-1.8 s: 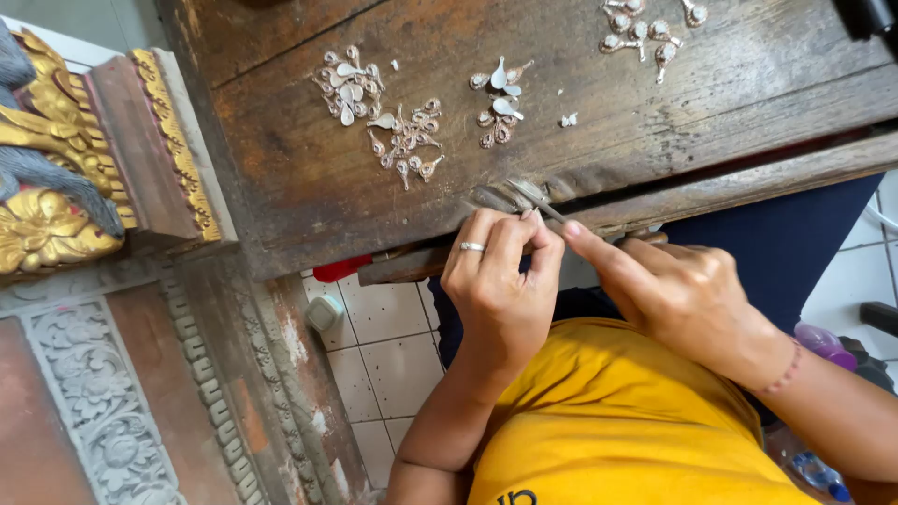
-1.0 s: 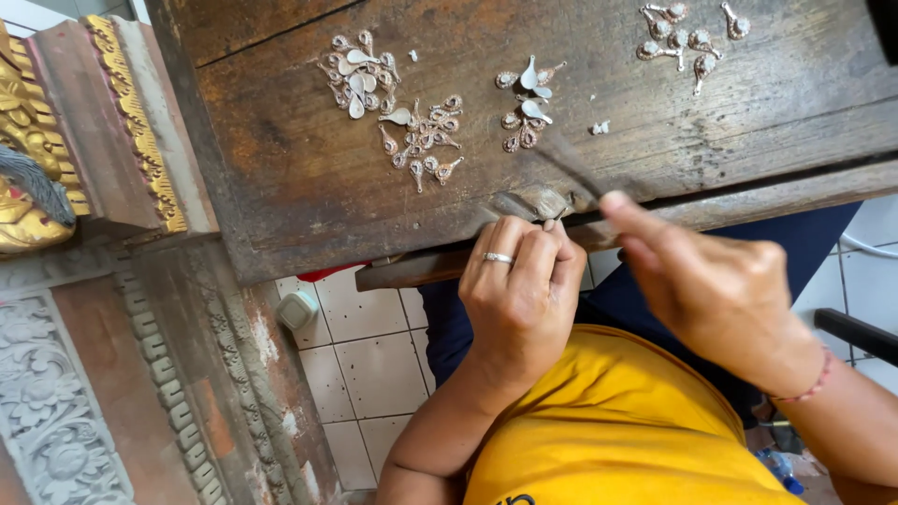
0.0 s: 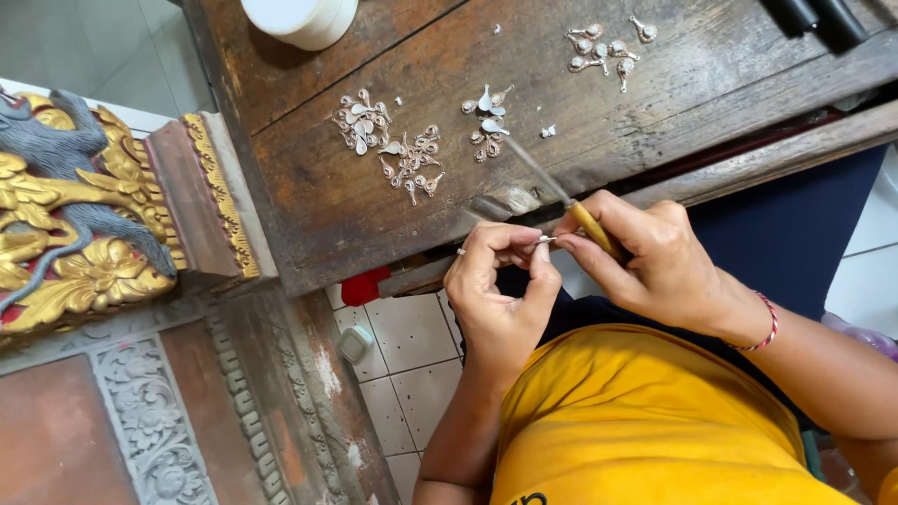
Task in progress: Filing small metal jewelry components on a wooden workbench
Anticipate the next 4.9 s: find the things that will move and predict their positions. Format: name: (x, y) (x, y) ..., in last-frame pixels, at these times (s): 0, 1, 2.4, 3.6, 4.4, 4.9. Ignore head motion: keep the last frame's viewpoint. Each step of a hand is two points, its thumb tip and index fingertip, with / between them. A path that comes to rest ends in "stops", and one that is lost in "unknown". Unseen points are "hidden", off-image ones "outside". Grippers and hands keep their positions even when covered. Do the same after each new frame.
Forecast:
needle file with wooden handle: (584, 219) (590, 260) (599, 276) (578, 217) (629, 229) (605, 267)
small silver jewelry piece: (546, 240) (531, 213) (535, 212) hidden (530, 214) (534, 211)
left hand: (537, 249)/(535, 244) (522, 221)/(531, 233) (525, 222)/(537, 238) (550, 256)/(547, 268) (530, 228)/(537, 239) (530, 222)/(540, 239)
right hand: (566, 244)/(569, 239) (605, 275)/(581, 248) (612, 292)/(589, 265) (565, 242)/(563, 240) (619, 250)/(626, 192) (617, 281)/(594, 251)

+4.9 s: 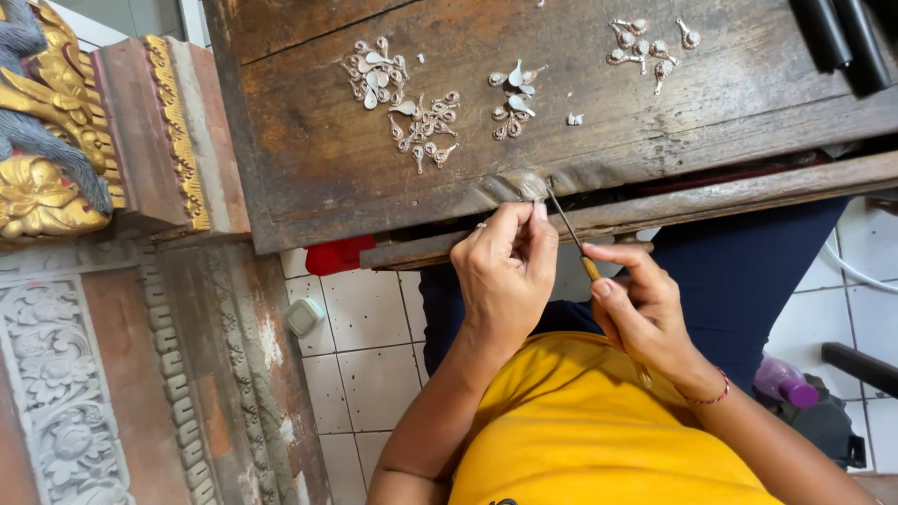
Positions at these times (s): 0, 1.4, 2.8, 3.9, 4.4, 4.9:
needle file with wooden handle: (591, 269) (548, 210) (596, 227) (566, 262) (575, 248) (561, 221)
right hand: (599, 285)/(583, 252) (572, 256)/(552, 223) (585, 246)/(593, 190) (571, 277)/(563, 243) (581, 269)/(566, 238) (581, 265)/(565, 225)

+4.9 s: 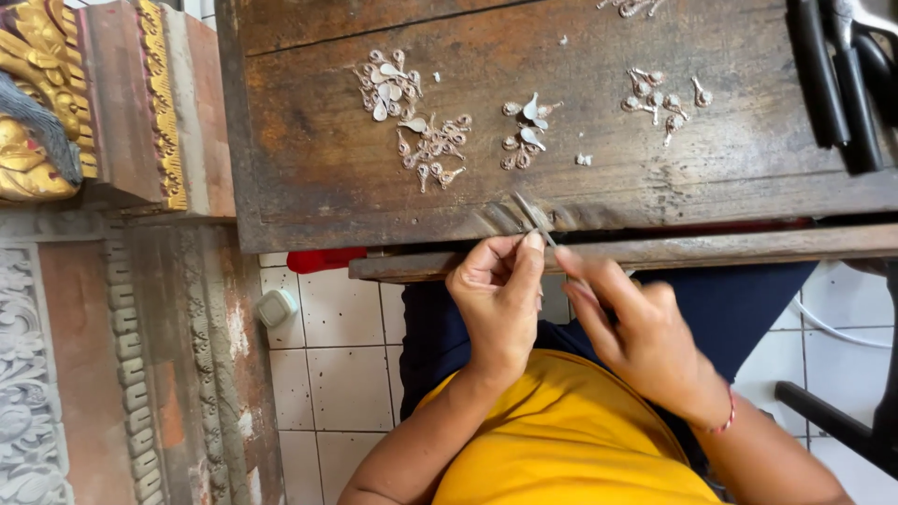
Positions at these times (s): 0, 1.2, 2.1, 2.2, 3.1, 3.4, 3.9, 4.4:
needle file with wooden handle: (558, 252) (572, 292) (593, 291) (586, 303) (586, 252) (589, 255) (607, 262) (607, 288)
small silver jewelry piece: (535, 231) (536, 237) (540, 238) (540, 234) (532, 264) (537, 267) (557, 267) (537, 248)
left hand: (533, 235)/(540, 262) (530, 248)/(539, 252) (532, 248)/(537, 262) (532, 250)/(538, 263) (535, 277)/(537, 276) (541, 279)/(533, 293) (560, 275)/(559, 288) (532, 255)/(535, 270)
right hand: (574, 298)/(562, 257) (569, 307)/(563, 277) (594, 309)/(583, 278) (589, 319)/(576, 291) (558, 262)/(546, 260) (559, 268)/(552, 258) (577, 275)/(565, 268) (598, 306)/(610, 261)

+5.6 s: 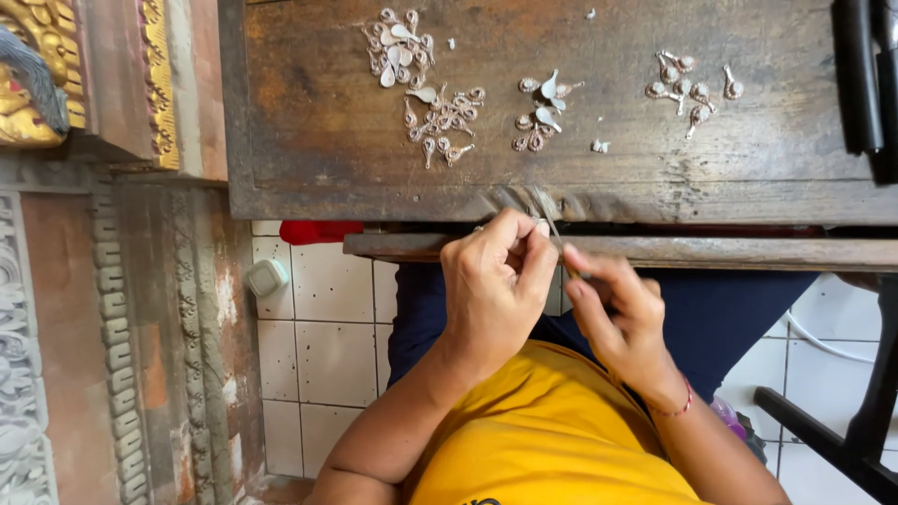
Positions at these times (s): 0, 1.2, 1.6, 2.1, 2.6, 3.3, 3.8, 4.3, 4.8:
needle file with wooden handle: (570, 269) (587, 302) (590, 300) (632, 264) (644, 280) (614, 260) (570, 272) (577, 214) (536, 231)
small silver jewelry piece: (542, 223) (543, 226) (545, 226) (571, 267) (586, 300) (548, 227) (540, 219) stops
left hand: (537, 228)/(534, 257) (534, 236)/(529, 257) (537, 231)/(535, 254) (560, 272)/(562, 299) (565, 294)/(586, 285) (537, 240)/(536, 237) (536, 229)/(537, 232) (542, 221)/(539, 252) (537, 221)/(541, 246)
right hand: (571, 285)/(563, 253) (586, 327)/(575, 285) (586, 318)/(570, 288) (596, 271)/(584, 250) (609, 295)/(603, 292) (593, 288)/(628, 222) (576, 321)/(580, 276) (586, 270)/(591, 223) (582, 287)/(549, 240)

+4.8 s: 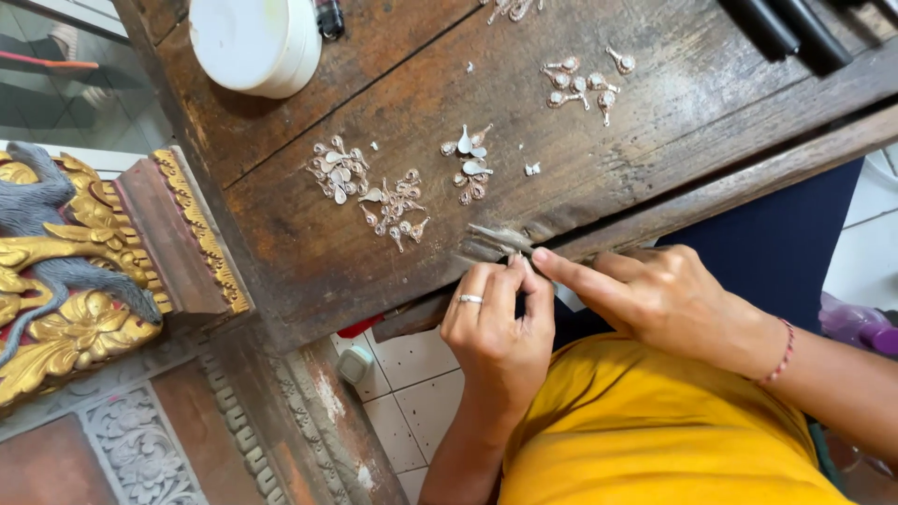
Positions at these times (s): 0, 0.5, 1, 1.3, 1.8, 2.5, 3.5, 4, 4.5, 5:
needle file with wooden handle: (533, 254) (544, 230) (655, 275) (658, 281) (631, 256) (619, 249) (589, 255) (604, 296) (547, 256) (534, 235)
small silver jewelry piece: (516, 254) (519, 246) (581, 289) (597, 292) (574, 269) (569, 261) (511, 260) (518, 251) stops
left hand: (513, 260)/(527, 280) (519, 257)/(524, 270) (578, 306)/(576, 292) (592, 309)/(593, 295) (573, 283)/(573, 272) (569, 278)/(569, 264) (510, 265)/(509, 270) (519, 261)/(523, 265) (515, 255)/(523, 290) (514, 252)/(525, 286)
right hand: (602, 285)/(546, 259) (587, 276)/(558, 235) (612, 289)/(603, 274) (610, 293)/(604, 282) (589, 273)/(586, 259) (576, 260)/(573, 252) (592, 281)/(581, 218) (619, 325)/(594, 282) (614, 287)/(557, 265) (575, 278)/(547, 243)

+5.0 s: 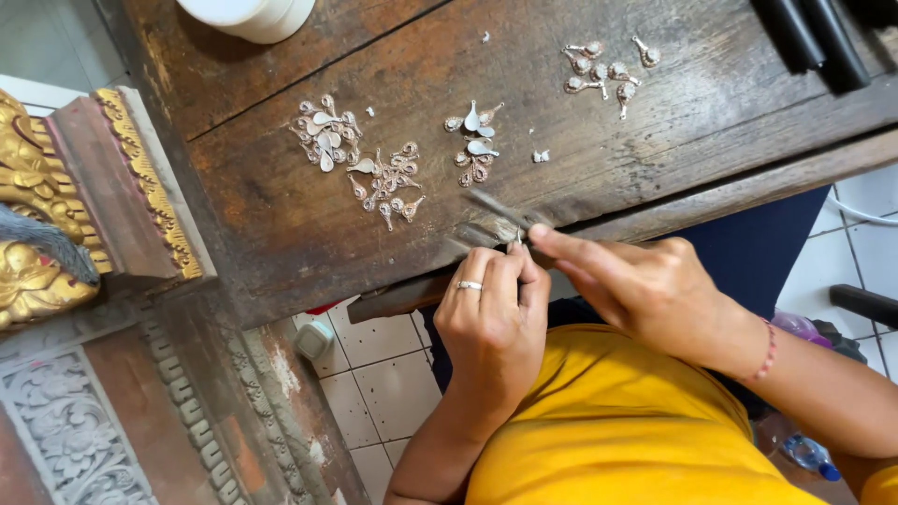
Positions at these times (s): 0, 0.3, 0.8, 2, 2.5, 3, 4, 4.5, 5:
needle file with wooden handle: (530, 227) (573, 274) (603, 256) (563, 266) (616, 228) (609, 252) (591, 285) (585, 295) (577, 294)
small silver jewelry piece: (518, 240) (515, 241) (516, 250) (513, 246) (517, 253) (554, 287) (517, 242) stops
left hand: (514, 244)/(522, 280) (516, 248)/(524, 274) (516, 259)/(514, 270) (512, 250)/(517, 279) (515, 269)/(516, 277) (545, 292)/(554, 272) (516, 250)/(510, 251) (512, 248)/(517, 252) (510, 246)/(523, 252)
right hand: (566, 275)/(543, 237) (614, 323)/(582, 279) (611, 291)/(594, 240) (600, 316)/(573, 275) (591, 257)/(590, 202) (565, 280)/(557, 278) (600, 310)/(587, 267) (598, 312)/(576, 281) (586, 314)/(567, 283)

